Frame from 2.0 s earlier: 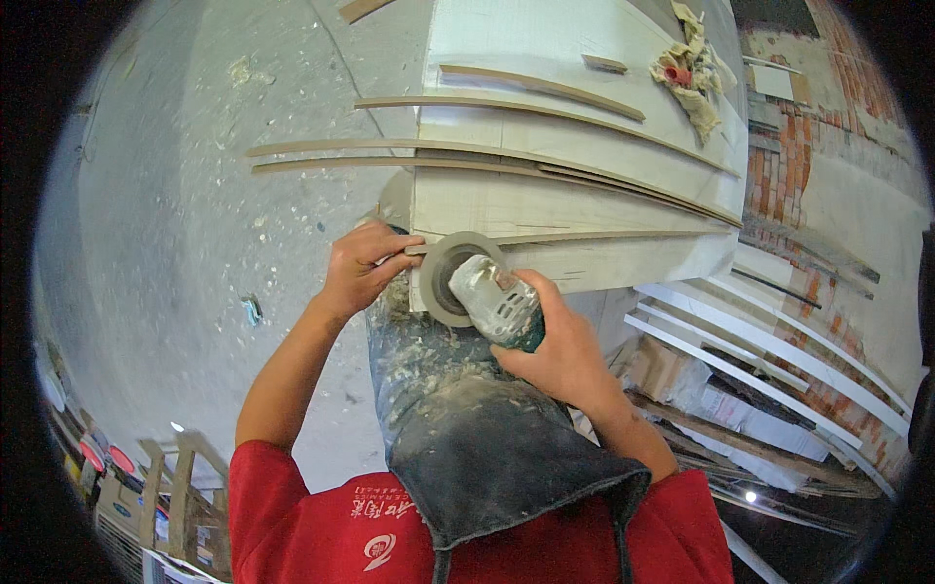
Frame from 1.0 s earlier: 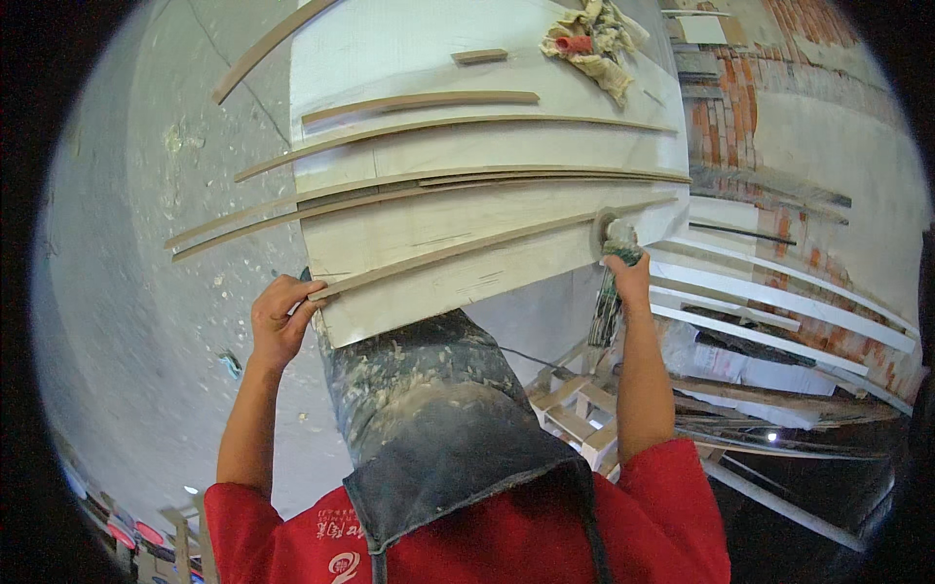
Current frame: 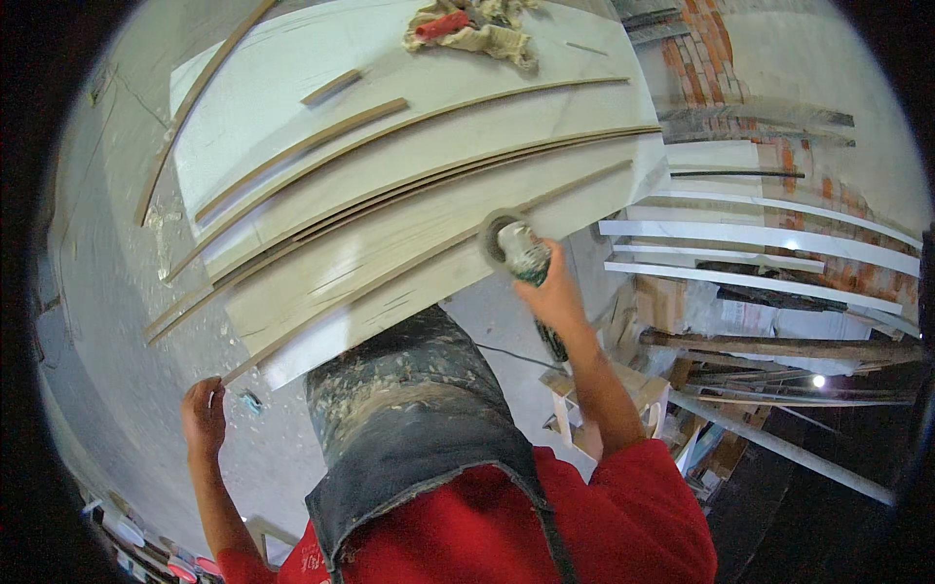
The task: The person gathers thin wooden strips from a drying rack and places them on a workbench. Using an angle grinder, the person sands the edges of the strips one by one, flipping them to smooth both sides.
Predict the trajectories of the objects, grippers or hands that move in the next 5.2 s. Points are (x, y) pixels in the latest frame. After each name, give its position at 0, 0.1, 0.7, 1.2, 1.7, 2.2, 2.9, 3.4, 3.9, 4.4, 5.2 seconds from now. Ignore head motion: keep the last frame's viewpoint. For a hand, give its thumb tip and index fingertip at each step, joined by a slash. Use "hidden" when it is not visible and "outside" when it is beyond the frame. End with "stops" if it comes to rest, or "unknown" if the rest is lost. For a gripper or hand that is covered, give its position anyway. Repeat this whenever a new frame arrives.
green angle grinder: (530, 267) (552, 251) (623, 210) (630, 211) (548, 244) (638, 211) (425, 302) (309, 349) (450, 282) (535, 265) (377, 331)
thin wooden strip: (424, 258) (435, 254) (425, 251) (417, 254) (404, 262) (417, 255) (366, 268) (356, 274) (346, 276) (353, 273) (390, 270)
left hand: (216, 390)/(214, 382) (209, 393)/(207, 385) (171, 409)/(172, 404) (164, 410)/(164, 410) (158, 410)/(162, 412) (164, 412)/(165, 411) (272, 339)/(269, 329) (285, 330)/(283, 316) (276, 335)/(273, 321) (230, 361)/(232, 352) (241, 365)/(236, 365)
right hand: (517, 283)/(543, 241) (540, 265)/(568, 227) (611, 209)/(637, 198) (618, 215)/(640, 210) (546, 268)/(563, 222) (630, 204)/(648, 203) (425, 337)/(434, 270) (328, 378)/(303, 315) (446, 313)/(457, 252) (519, 277)/(547, 239) (400, 359)/(391, 296)

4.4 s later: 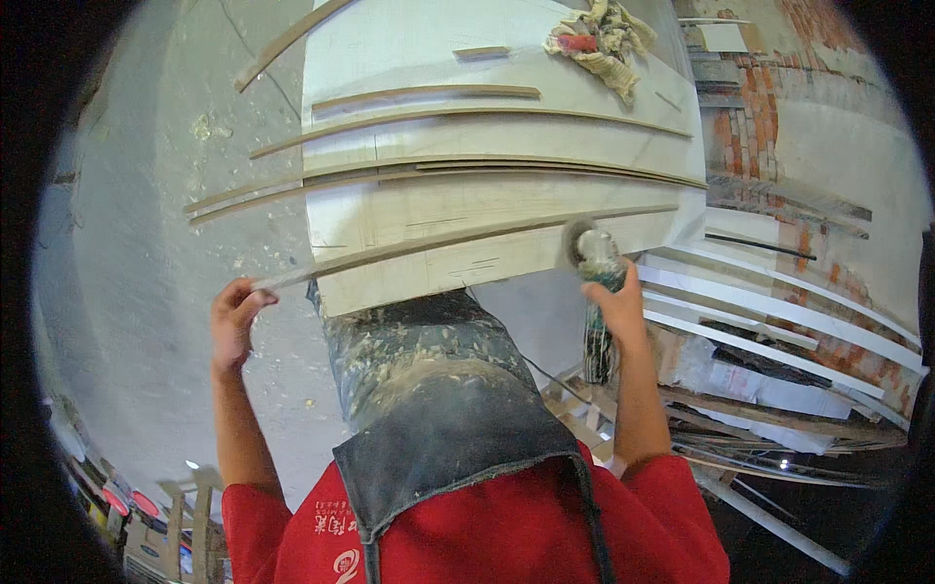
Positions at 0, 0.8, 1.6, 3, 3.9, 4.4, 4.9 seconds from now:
green angle grinder: (600, 280) (458, 301) (633, 253) (595, 337) (602, 336) (605, 325) (609, 332)
thin wooden strip: (453, 237) (472, 241) (454, 243) (486, 14) outside outside outside
left hand: (263, 294)/(266, 284) (280, 300)/(273, 299) (234, 308)/(223, 309) (288, 120)/(265, 119) (331, 29)/(325, 23) (235, 245)/(225, 221) (231, 239)/(228, 226)
right hand: (587, 287)/(614, 261) (473, 335)/(481, 271) (626, 262)/(650, 241) (614, 321)/(615, 339) (622, 315)/(622, 321) (617, 307)/(618, 305) (618, 311)/(627, 305)

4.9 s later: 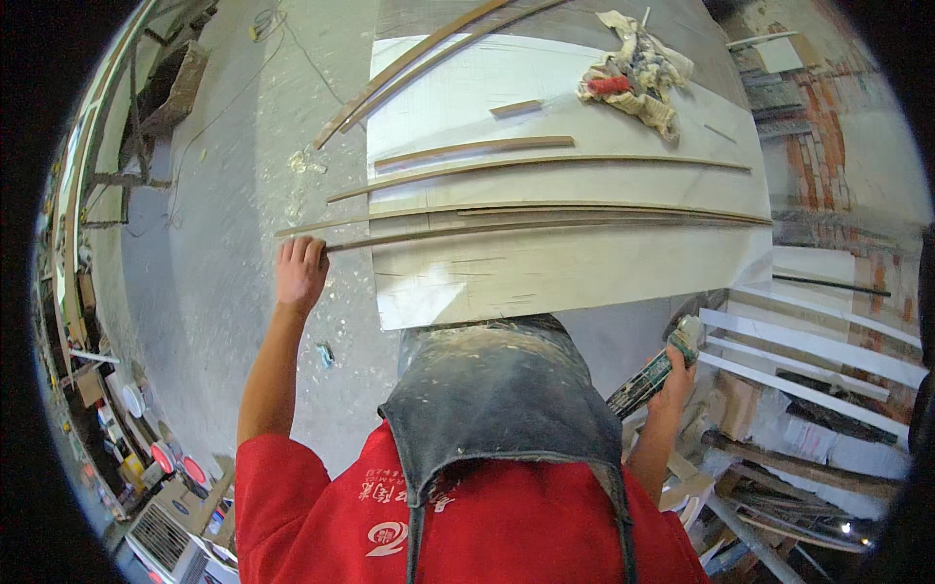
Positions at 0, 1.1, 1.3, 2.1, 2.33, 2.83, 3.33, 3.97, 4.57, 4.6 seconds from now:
green angle grinder: (662, 369) (626, 358) (631, 357) (631, 358) (634, 355) (659, 354) (674, 352) (661, 347) (667, 336) (668, 338)
long thin wooden strip: (475, 229) (505, 254) (500, 249) (540, 240) (533, 237) (526, 239) (513, 237) stops
long thin wooden strip: (460, 207) (460, 207) (460, 207) (460, 207) (460, 207) (460, 207) (494, 203) (489, 209) (506, 196) (506, 196)
left hand: (324, 254)/(322, 243) (350, 286)/(345, 282) (337, 278)/(329, 273) (283, 272)/(279, 272) (280, 276)/(276, 274) (356, 263)/(354, 243) (356, 227)/(344, 220) (367, 235)/(355, 225) (456, 231)/(461, 219) (458, 230)/(462, 218)
right hand: (671, 348)/(684, 343) (623, 347)/(646, 333) (625, 348)/(651, 332) (626, 349)/(646, 342) (632, 347)/(652, 343) (660, 344)/(679, 338) (675, 341)/(691, 332) (661, 337)/(680, 329) (664, 332)/(684, 319) (664, 332)/(683, 320)

